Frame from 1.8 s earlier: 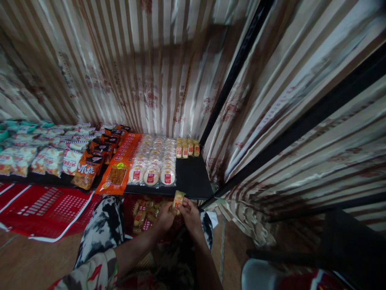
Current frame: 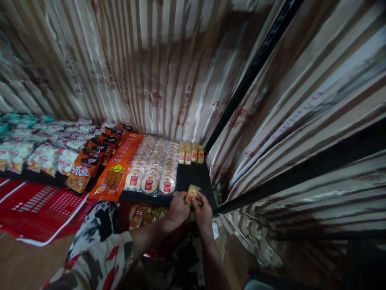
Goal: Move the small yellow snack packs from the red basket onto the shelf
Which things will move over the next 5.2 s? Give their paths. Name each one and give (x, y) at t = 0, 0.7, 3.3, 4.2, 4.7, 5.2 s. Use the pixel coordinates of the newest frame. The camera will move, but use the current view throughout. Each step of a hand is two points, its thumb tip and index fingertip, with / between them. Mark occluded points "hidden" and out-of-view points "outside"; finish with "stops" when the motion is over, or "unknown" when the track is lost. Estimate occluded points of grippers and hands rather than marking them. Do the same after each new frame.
small yellow snack pack: (192, 194) (194, 189) (197, 162) (196, 159) stops
left hand: (185, 201)/(188, 196) (190, 194)/(192, 192) (195, 171)/(198, 167) (193, 167)/(193, 166) stops
right hand: (193, 197)/(194, 192) (194, 197)/(197, 188) (194, 170)/(199, 165) (196, 165)/(200, 162) (195, 165)/(199, 161) (195, 165)/(196, 162)

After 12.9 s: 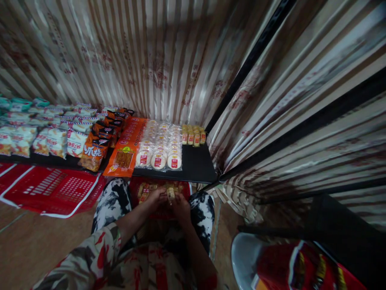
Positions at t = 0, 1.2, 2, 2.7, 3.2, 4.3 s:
small yellow snack pack: hidden (187, 189) (194, 186) (196, 186) (197, 183) (199, 168)

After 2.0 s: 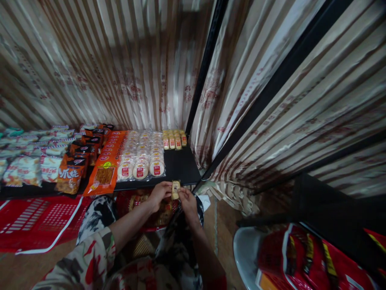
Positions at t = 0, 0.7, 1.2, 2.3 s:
small yellow snack pack: (176, 189) (179, 189) (178, 186) (180, 171)
left hand: (173, 189)/(174, 186) (174, 192)/(178, 184) (175, 189)/(178, 182) (178, 173)/(179, 174)
right hand: (178, 191)/(178, 189) (182, 184)/(183, 181) (183, 179)/(179, 183) (181, 176)/(183, 172)

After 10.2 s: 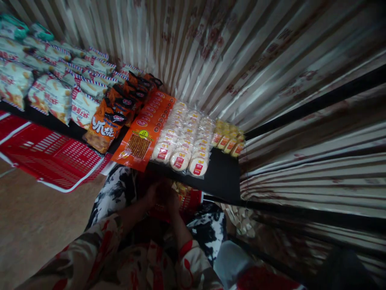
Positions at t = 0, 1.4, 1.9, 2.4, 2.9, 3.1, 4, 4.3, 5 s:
small yellow snack pack: hidden (179, 204) (183, 208) (193, 203) (199, 206) (197, 209) (207, 207) (210, 201) (224, 197)
left hand: (162, 183)/(166, 185) (176, 209)/(175, 208) (183, 217)/(179, 217) (190, 210)/(187, 210) (193, 209)/(193, 210) (195, 209)/(197, 208) (209, 204)/(209, 198) (209, 206)/(211, 194) (224, 198)/(226, 187)
right hand: (166, 194)/(166, 191) (186, 201)/(181, 199) (191, 205)/(189, 202) (196, 209)/(194, 203) (203, 212)/(215, 199) (205, 215)/(204, 201) (206, 211)/(209, 200) (210, 210)/(212, 199) (218, 205)/(223, 195)

